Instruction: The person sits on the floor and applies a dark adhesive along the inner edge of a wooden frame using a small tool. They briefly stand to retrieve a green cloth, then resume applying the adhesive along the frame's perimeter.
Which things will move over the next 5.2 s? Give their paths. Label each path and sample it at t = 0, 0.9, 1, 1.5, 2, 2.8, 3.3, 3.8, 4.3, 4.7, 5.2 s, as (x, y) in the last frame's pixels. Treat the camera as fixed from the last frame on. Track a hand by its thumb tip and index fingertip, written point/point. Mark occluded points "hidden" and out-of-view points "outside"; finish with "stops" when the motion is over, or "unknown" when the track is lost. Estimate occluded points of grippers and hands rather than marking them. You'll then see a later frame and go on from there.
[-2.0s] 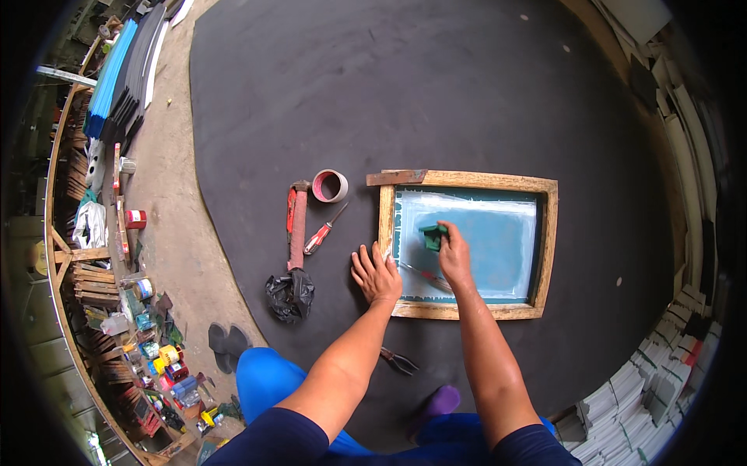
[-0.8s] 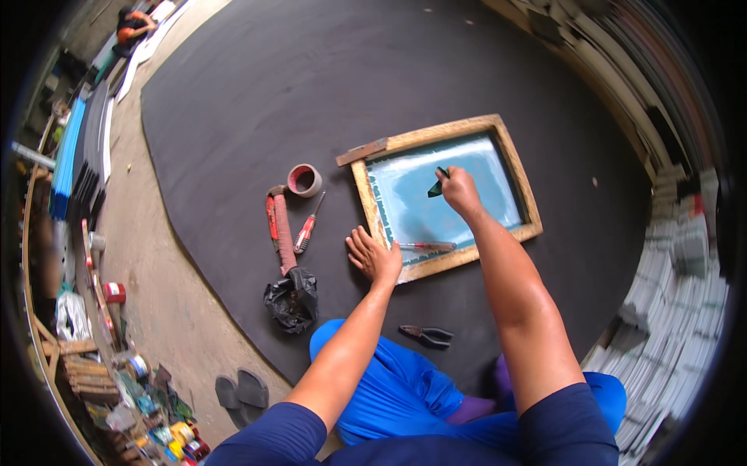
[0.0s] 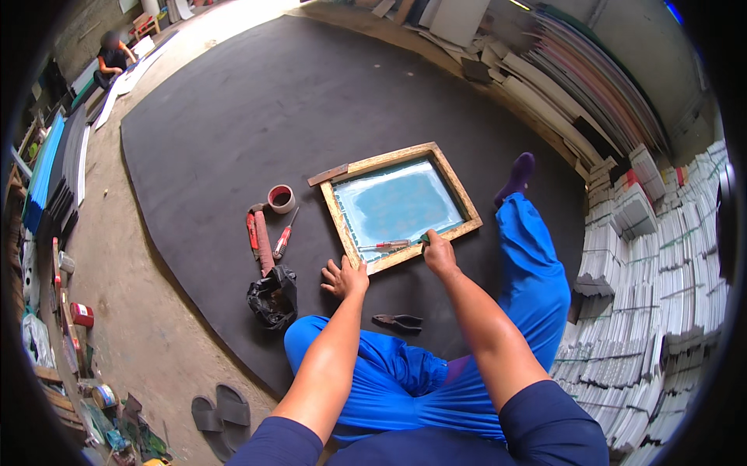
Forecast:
wooden screen-printing frame with blue mesh: (399, 206) (407, 231) stops
green cloth: (424, 240) (424, 268) (422, 268) (365, 280) (361, 299) (350, 317) (357, 313) (360, 314) (358, 314) (359, 314) (364, 316)
small screwdriver with red and clear handle: (386, 246) (386, 246) (386, 246) (386, 246) (386, 246) (377, 286) (369, 304) stops
left hand: (365, 263)/(345, 257) (349, 288)/(338, 277) (350, 293)/(340, 282) (356, 279)/(362, 277) (358, 295)/(360, 297) (347, 300)/(344, 297) (363, 310)/(346, 302) (363, 315)/(347, 302) (359, 314)/(344, 302) (360, 314)/(349, 302) (364, 315)/(351, 303)
right hand: (425, 239)/(427, 238) (429, 266)/(429, 263) (426, 270)/(424, 266) (370, 267)/(366, 268) (359, 265)/(358, 256) (385, 292)/(383, 283) (385, 312)/(377, 303) (386, 315)/(373, 304) (382, 311)/(374, 303) (386, 311)/(377, 300) (388, 318)/(378, 304)

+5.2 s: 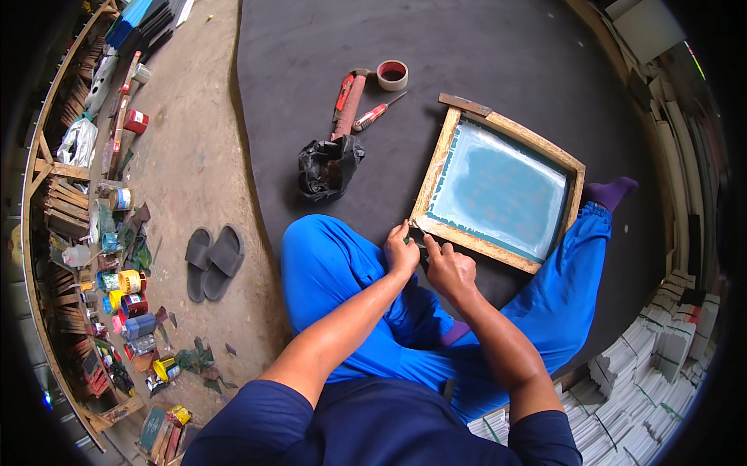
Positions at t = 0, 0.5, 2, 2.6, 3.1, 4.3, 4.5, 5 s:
right hand: (430, 257)/(429, 237) (433, 252)/(430, 239) (434, 247)/(429, 232) (428, 231)/(420, 222) (443, 250)/(440, 234) (433, 242)/(429, 227) (436, 245)/(433, 230) (433, 242)/(434, 231)

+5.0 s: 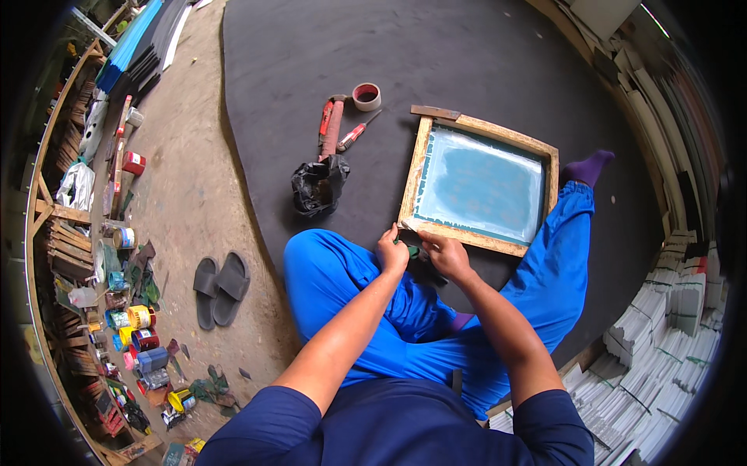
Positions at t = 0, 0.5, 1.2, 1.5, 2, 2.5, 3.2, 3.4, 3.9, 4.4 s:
green cloth: (410, 249) (405, 242) (414, 246) (422, 254) (420, 243) (422, 240) hidden hidden hidden hidden
small screwdriver with red and clear handle: (416, 232) (419, 227) (424, 239) (429, 243) (424, 240) (423, 237) (420, 239) (419, 238) (418, 242) (424, 244)
left hand: (399, 240)/(396, 221) (401, 240)/(398, 221) (407, 238)/(408, 221) (414, 238)/(419, 225) (416, 237)/(421, 226) (421, 238)/(422, 224) (400, 213)/(425, 199) (400, 221)/(429, 207) stops
right hand: (427, 244)/(427, 234) (430, 235)/(425, 227) (426, 254)/(427, 240) (429, 257)/(433, 244) (422, 255)/(427, 241) (419, 251)/(427, 239) (410, 260)/(424, 242) (408, 255)/(422, 241) (410, 258)/(419, 245) (415, 258)/(426, 245)

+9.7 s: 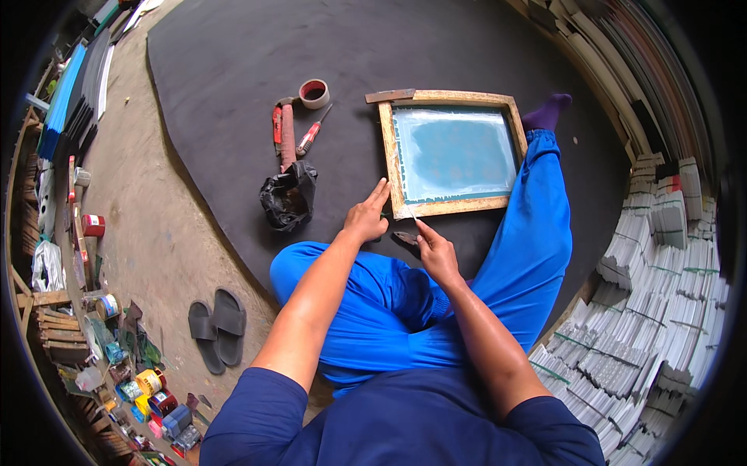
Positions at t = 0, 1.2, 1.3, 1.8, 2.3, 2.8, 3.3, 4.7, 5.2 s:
wooden screen-printing frame with blue mesh: (452, 153) (452, 153) (452, 153) (452, 153) (452, 153) (452, 153) (452, 153) (455, 153) (444, 177)
small screwdriver with red and clear handle: (414, 219) (403, 218) (404, 217) (401, 217) (404, 218) (402, 219) (410, 219) (446, 194) (418, 211)
left hand: (383, 217)/(393, 183) (384, 219)/(394, 184) (385, 219)/(395, 184) (385, 218)/(395, 184) (384, 218)/(396, 183) (381, 217)/(393, 184) (385, 218)/(398, 184) (397, 224)/(383, 185) (364, 219)/(360, 187)
right hand: (418, 236)/(418, 221) (401, 239)/(405, 224) (399, 239)/(406, 221) (396, 231)/(404, 220) (401, 233)/(406, 220) (402, 236)/(405, 221) (407, 233)/(409, 219) (446, 205)/(454, 204) (417, 221)/(427, 224)

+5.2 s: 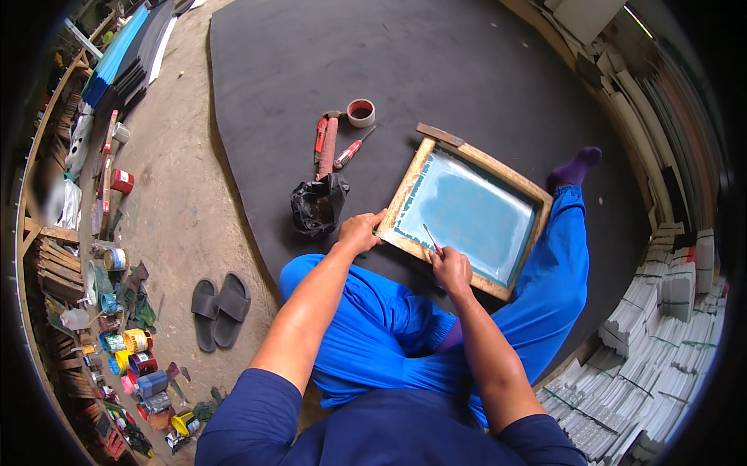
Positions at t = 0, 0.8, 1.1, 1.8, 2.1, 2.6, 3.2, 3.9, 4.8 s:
small screwdriver with red and clear handle: (435, 243) (419, 230) (411, 238) (404, 237) stops
left hand: (382, 241)/(386, 210) (395, 241)/(377, 217) (391, 246)/(371, 221) (396, 248)/(377, 226) (395, 249)/(377, 227) (393, 252)/(378, 228) (387, 256)/(377, 227) stops
right hand: (432, 253)/(441, 258) (421, 239)/(421, 227) (419, 248)/(413, 235) (416, 251)/(412, 241) stops

